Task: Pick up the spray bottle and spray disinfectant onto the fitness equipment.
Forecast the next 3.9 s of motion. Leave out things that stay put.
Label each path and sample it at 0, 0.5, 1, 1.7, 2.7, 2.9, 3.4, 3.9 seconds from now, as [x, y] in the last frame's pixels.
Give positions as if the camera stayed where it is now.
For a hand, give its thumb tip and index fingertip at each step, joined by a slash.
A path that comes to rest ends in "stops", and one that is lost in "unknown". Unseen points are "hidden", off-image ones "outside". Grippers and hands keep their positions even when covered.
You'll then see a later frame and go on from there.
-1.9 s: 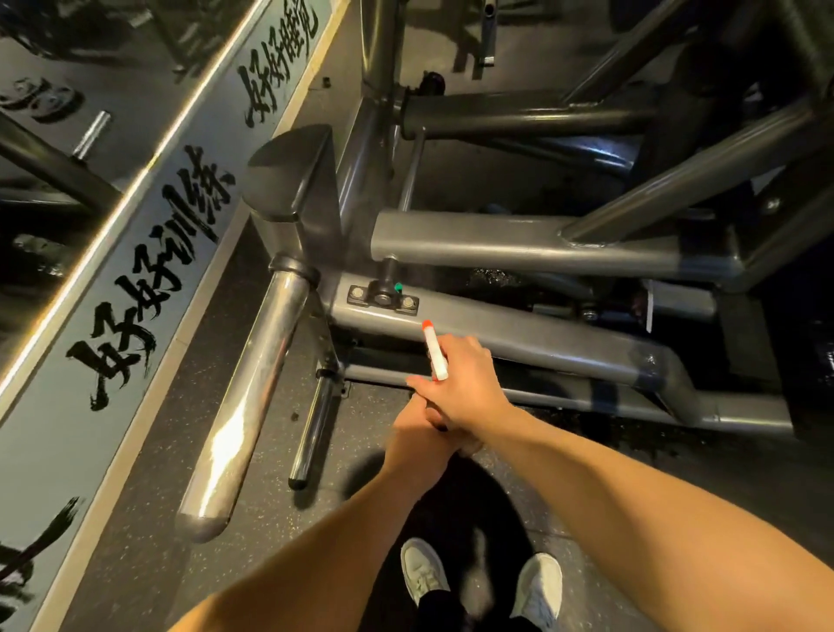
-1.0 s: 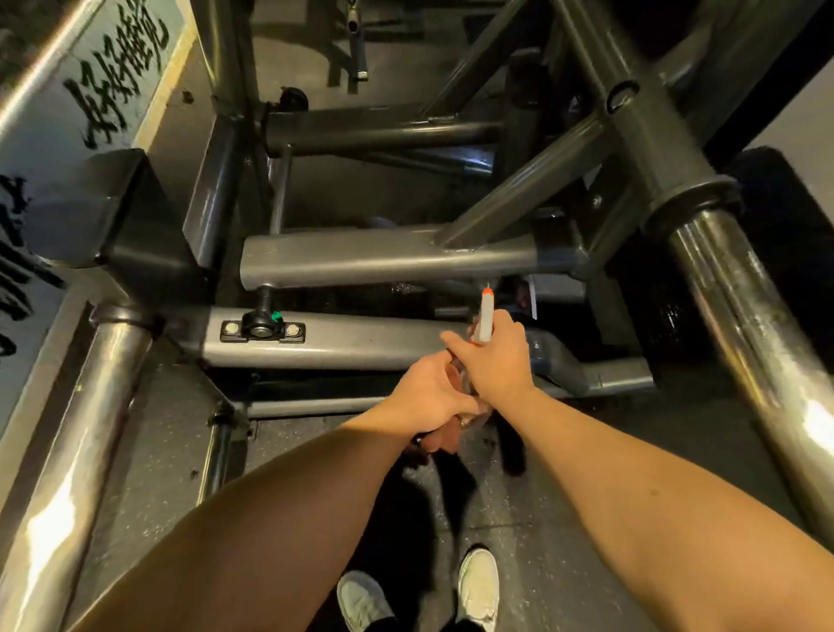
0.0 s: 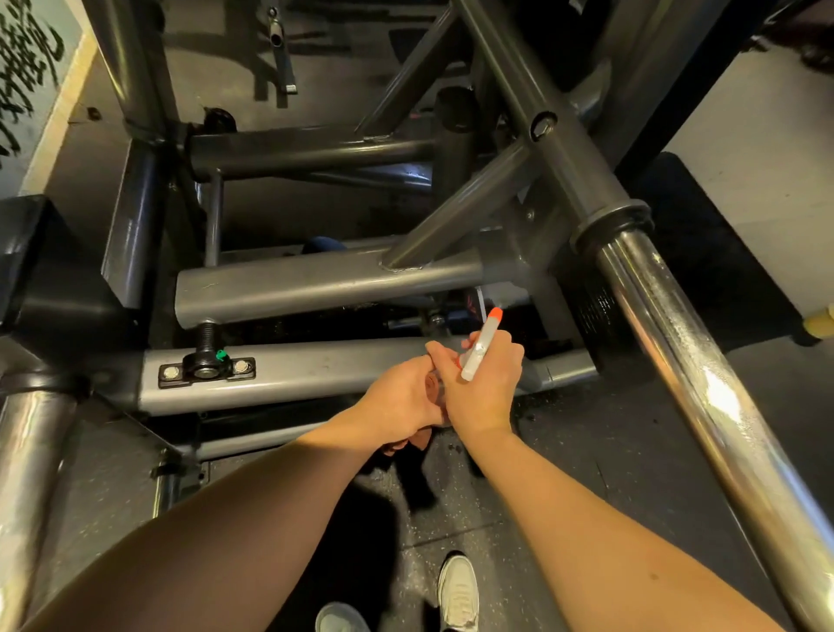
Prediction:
clear spray bottle with white and orange nozzle: [463, 383] [469, 395] [433, 426] [334, 522] [400, 536] [435, 514] [480, 476] [513, 471]
brown cleaning cloth: [410, 440] [427, 440] [397, 508] [358, 594] [395, 608] [428, 566] [463, 515] [486, 502]
left hand: [465, 417]/[466, 367] [468, 416]/[476, 376] [431, 482]/[434, 432] [375, 551]/[352, 525] [421, 569]/[407, 545] [446, 543]/[435, 518] [490, 501]/[476, 478] [515, 492]/[509, 478]
right hand: [428, 345]/[467, 345] [433, 353]/[477, 352] [401, 405]/[434, 383] [297, 522]/[313, 481] [386, 522]/[390, 512] [416, 497]/[422, 489] [468, 456]/[477, 451] [506, 446]/[516, 450]

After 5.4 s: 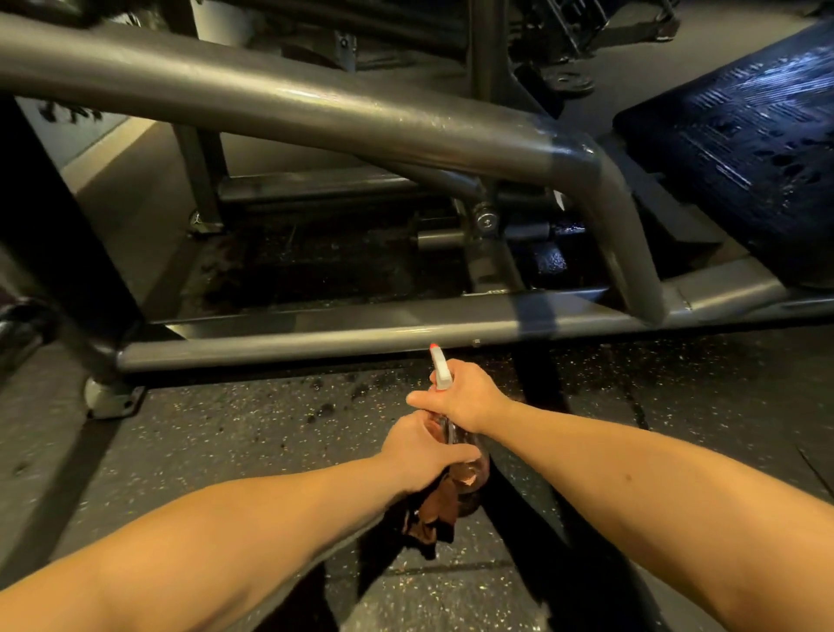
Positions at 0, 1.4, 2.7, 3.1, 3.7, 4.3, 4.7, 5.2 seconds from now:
clear spray bottle with white and orange nozzle: [453, 430] [345, 458] [247, 458] [209, 464] [129, 538] [153, 433] [10, 411] hidden
brown cleaning cloth: [433, 508] [325, 556] [269, 538] [241, 538] [183, 612] [189, 529] [48, 557] hidden
left hand: [477, 450]/[447, 433] [369, 492]/[346, 458] [281, 473]/[248, 453] [252, 472]/[208, 448] [195, 534]/[133, 525] [211, 457]/[154, 427] [83, 473]/[24, 393] unknown
right hand: [407, 398]/[434, 390] [318, 442]/[332, 428] [200, 459]/[203, 423] [168, 465]/[169, 441] [61, 559]/[81, 519] [93, 439]/[96, 396] outside unknown

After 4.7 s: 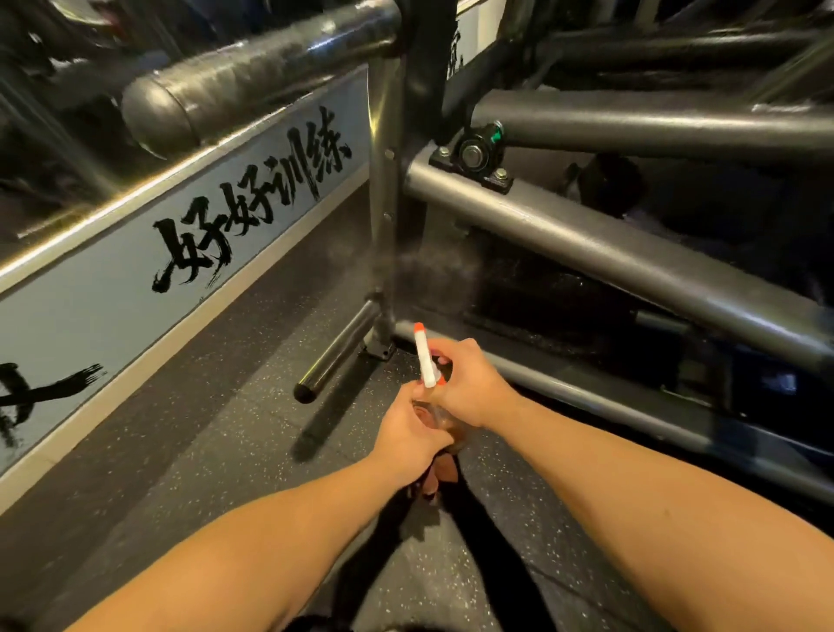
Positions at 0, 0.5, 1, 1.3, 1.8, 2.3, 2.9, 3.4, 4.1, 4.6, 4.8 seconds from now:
clear spray bottle with white and orange nozzle: [437, 404] [382, 383] [38, 299] outside outside outside outside outside outside [266, 130] [276, 170]
brown cleaning cloth: [435, 474] [368, 499] outside hidden outside outside outside outside [154, 1] [220, 121] [235, 158]
left hand: [451, 443]/[436, 393] [419, 455]/[399, 371] [5, 514]/[117, 317] unknown
right hand: [412, 392]/[415, 362] [359, 363]/[385, 341] outside/[37, 161] outside outside outside outside outside outside [270, 119]/[297, 137] [277, 153]/[306, 183]

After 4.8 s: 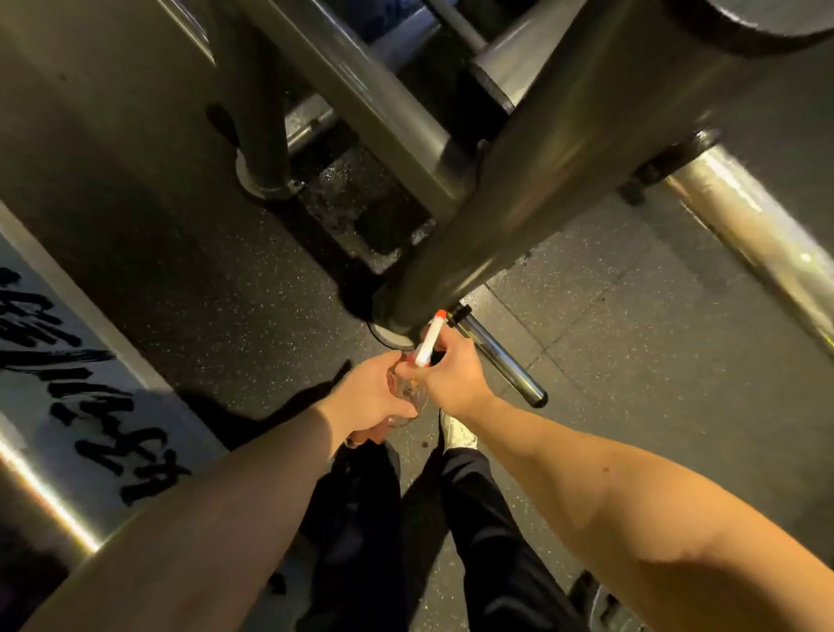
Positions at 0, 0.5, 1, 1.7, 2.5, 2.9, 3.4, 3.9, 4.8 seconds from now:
clear spray bottle with white and orange nozzle: [412, 378] [397, 389] [380, 392] [348, 356] [239, 226] [170, 109] [100, 50] [65, 31] [195, 96]
brown cleaning cloth: [369, 434] [363, 432] [350, 428] [301, 417] [165, 294] [99, 166] [8, 86] outside [97, 97]
left hand: [411, 414]/[416, 380] [399, 416]/[396, 389] [380, 413]/[379, 389] [348, 397]/[348, 365] [238, 270]/[252, 229] [168, 150]/[184, 117] [87, 80]/[111, 48] [45, 53]/[93, 30] [159, 120]/[216, 107]
right hand: [388, 372]/[417, 346] [383, 385]/[407, 351] [372, 390]/[388, 363] [327, 349]/[362, 307] [217, 207]/[261, 191] [137, 86]/[186, 79] [61, 13]/[137, 17] outside/[107, 5] [186, 74]/[227, 77]

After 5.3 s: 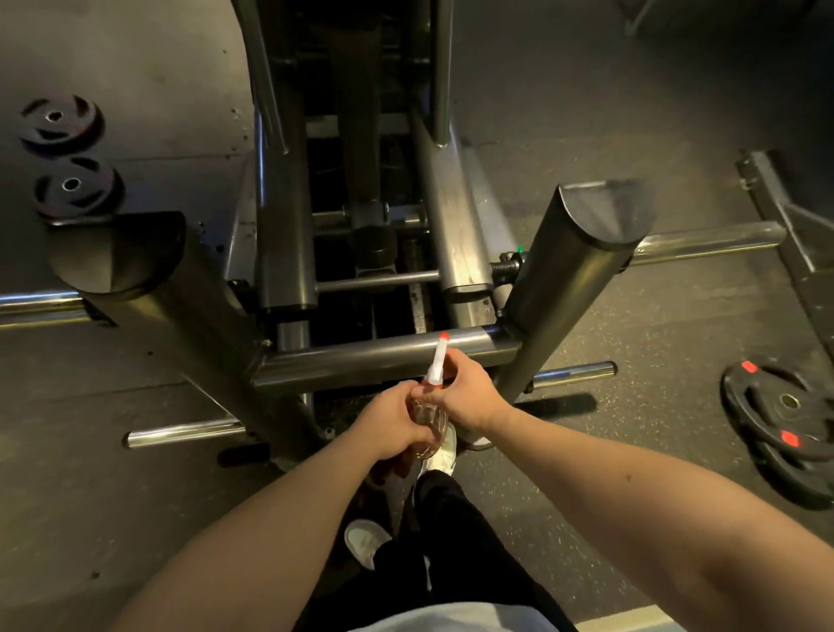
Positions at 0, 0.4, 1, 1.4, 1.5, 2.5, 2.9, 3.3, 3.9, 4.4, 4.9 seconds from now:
clear spray bottle with white and orange nozzle: [430, 407] [453, 343] [438, 318] [435, 290] [432, 286] [419, 293] [407, 290] [400, 278] [389, 240] [376, 225] [389, 246]
brown cleaning cloth: [394, 466] [421, 399] [411, 370] [407, 338] [404, 333] [391, 339] [379, 336] [368, 323] [357, 282] [341, 261] [346, 279]
left hand: [437, 443]/[431, 399] [469, 377]/[456, 341] [449, 345]/[435, 317] [450, 310]/[434, 284] [445, 307]/[435, 282] [426, 320]/[420, 288] [415, 318]/[411, 288] [406, 304]/[403, 274] [388, 266]/[395, 237] [375, 248]/[382, 222] [383, 273]/[396, 246]
right hand: [414, 393]/[428, 368] [439, 336]/[455, 322] [424, 301]/[434, 285] [418, 271]/[433, 259] [416, 267]/[430, 262] [403, 287]/[420, 268] [393, 286]/[410, 268] [382, 270]/[401, 255] [374, 226]/[392, 216] [361, 214]/[383, 205] [377, 237]/[398, 230]

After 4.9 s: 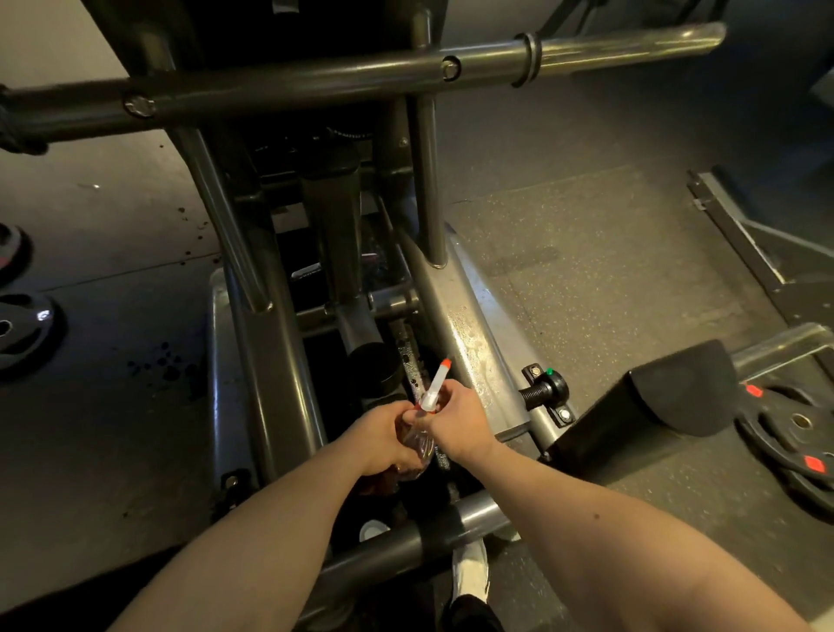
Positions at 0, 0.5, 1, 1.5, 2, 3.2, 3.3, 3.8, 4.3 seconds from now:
clear spray bottle with white and orange nozzle: [421, 427] [455, 522] outside outside outside outside outside outside outside
brown cleaning cloth: [379, 483] [422, 602] outside outside outside hidden hidden hidden outside
left hand: [424, 470]/[425, 419] [459, 576]/[459, 521] outside outside outside outside outside outside outside
right hand: [406, 421]/[427, 405] [432, 519]/[455, 485] outside outside outside outside outside outside outside

